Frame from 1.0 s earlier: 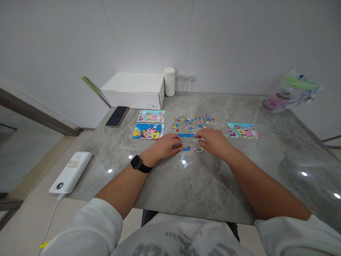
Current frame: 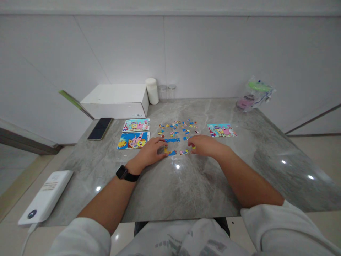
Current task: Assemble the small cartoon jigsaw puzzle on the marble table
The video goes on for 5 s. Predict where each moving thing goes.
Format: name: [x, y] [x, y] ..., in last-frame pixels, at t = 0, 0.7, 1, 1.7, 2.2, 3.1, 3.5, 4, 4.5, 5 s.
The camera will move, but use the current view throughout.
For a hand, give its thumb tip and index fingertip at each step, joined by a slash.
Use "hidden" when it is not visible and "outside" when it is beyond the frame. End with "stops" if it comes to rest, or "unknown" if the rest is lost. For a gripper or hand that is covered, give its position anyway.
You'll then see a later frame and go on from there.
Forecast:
left hand: [168, 156]/[169, 146] [170, 155]/[173, 155] [170, 156]/[173, 155] [155, 135]/[153, 145] [151, 132]/[152, 142] [153, 133]/[153, 144] [145, 130]/[153, 142] [146, 130]/[155, 142] [148, 130]/[155, 142] [150, 131]/[156, 143]
right hand: [191, 152]/[188, 147] [181, 154]/[182, 151] [181, 154]/[182, 152] [191, 127]/[191, 131] [194, 124]/[193, 130] [176, 123]/[176, 123] [173, 125]/[174, 125] [174, 117]/[173, 118] [177, 125]/[177, 125] [179, 126]/[177, 126]

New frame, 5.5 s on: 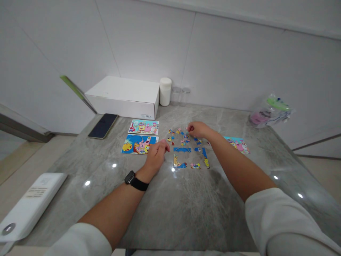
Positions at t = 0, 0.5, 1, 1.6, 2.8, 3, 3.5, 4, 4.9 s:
blue and yellow jigsaw edge piece: [189, 132] [179, 150] [176, 147] [177, 145] [175, 151] [175, 151] [175, 151] [175, 155] [175, 155]
left hand: [164, 140]/[169, 152] [179, 150]/[176, 149] [175, 145]/[171, 151] [179, 149]/[175, 152] [176, 163]/[174, 158] [175, 163]/[174, 158] [174, 164]/[176, 158] stops
right hand: [191, 134]/[188, 133] [183, 149]/[180, 149] [178, 148]/[178, 150] [179, 145]/[178, 145] [179, 151]/[176, 151] [178, 151]/[175, 151] [177, 151]/[175, 151] [179, 147]/[176, 147] [179, 150]/[175, 149]

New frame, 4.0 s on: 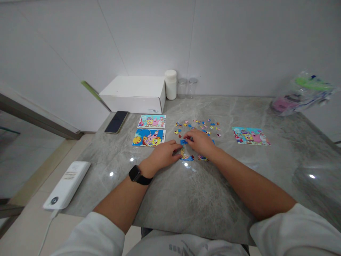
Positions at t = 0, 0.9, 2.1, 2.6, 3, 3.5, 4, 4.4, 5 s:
left hand: [181, 156]/[183, 150] [181, 156]/[183, 148] [183, 156]/[182, 150] [184, 153]/[186, 147] [187, 159]/[187, 146] [187, 159]/[187, 146] [186, 156]/[186, 144] [187, 159]/[187, 146] [183, 146]/[181, 147]
right hand: [186, 140]/[183, 139] [186, 143]/[183, 142] [186, 145]/[182, 141] [204, 129]/[200, 126] [209, 137]/[205, 133] [202, 148]/[196, 146] [202, 153]/[198, 149] [202, 160]/[201, 157] [201, 158]/[202, 155]

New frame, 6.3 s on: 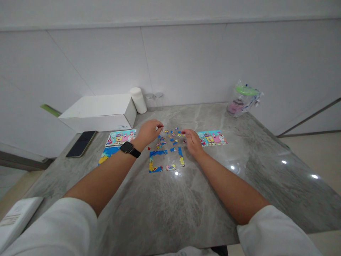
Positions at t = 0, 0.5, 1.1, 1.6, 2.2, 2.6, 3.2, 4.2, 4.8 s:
blue jigsaw edge piece: hidden [172, 132] [172, 132] [158, 146] [162, 152] stops
left hand: [162, 129]/[163, 129] [171, 133]/[171, 131] [171, 132]/[170, 132] [159, 147]/[158, 149] [161, 152]/[160, 154] [161, 153]/[161, 155] [160, 152]/[161, 155] [158, 150]/[160, 156] [162, 155]/[161, 159]
right hand: [187, 132]/[181, 134] [187, 131]/[180, 134] [184, 133]/[180, 135] [174, 143]/[171, 145] [165, 152]/[167, 154] [164, 153]/[166, 155] [165, 151]/[167, 154] [164, 154]/[167, 157] [164, 154]/[167, 157]

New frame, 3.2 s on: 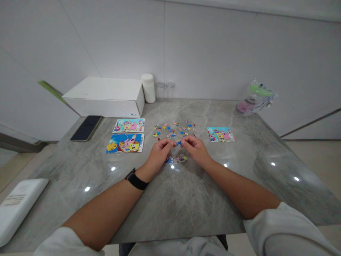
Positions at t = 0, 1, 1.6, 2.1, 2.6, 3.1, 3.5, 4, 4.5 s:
blue jigsaw edge piece: [178, 143] [177, 145] [178, 145] [178, 145] [180, 144] [184, 142] [190, 138] [188, 138] [185, 138]
left hand: [176, 143]/[175, 146] [173, 141]/[173, 147] [177, 146]/[174, 150] [175, 143]/[174, 149] [176, 146]/[175, 150] [175, 145]/[176, 147] [178, 149]/[180, 145] [186, 142]/[183, 140] [183, 144]/[181, 142]
right hand: [181, 142]/[181, 146] [179, 145]/[180, 148] [179, 145]/[181, 148] [179, 145]/[182, 148] [181, 141]/[179, 147] [184, 140]/[183, 139] [190, 137]/[189, 137] [190, 138]/[188, 138] [187, 141]/[185, 140]

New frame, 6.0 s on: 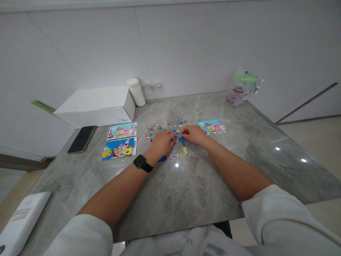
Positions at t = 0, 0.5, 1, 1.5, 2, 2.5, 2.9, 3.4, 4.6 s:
left hand: [176, 141]/[176, 139] [177, 142]/[180, 142] [177, 141]/[179, 141] [157, 131]/[159, 130] [160, 153]/[160, 144] [164, 157]/[165, 148] [165, 157]/[167, 149] [165, 156]/[167, 149] [164, 162]/[168, 151]
right hand: [183, 135]/[182, 136] [184, 138]/[182, 137] [183, 138]/[182, 138] [184, 130]/[182, 131] [180, 133]/[178, 133] [176, 141]/[174, 139] stops

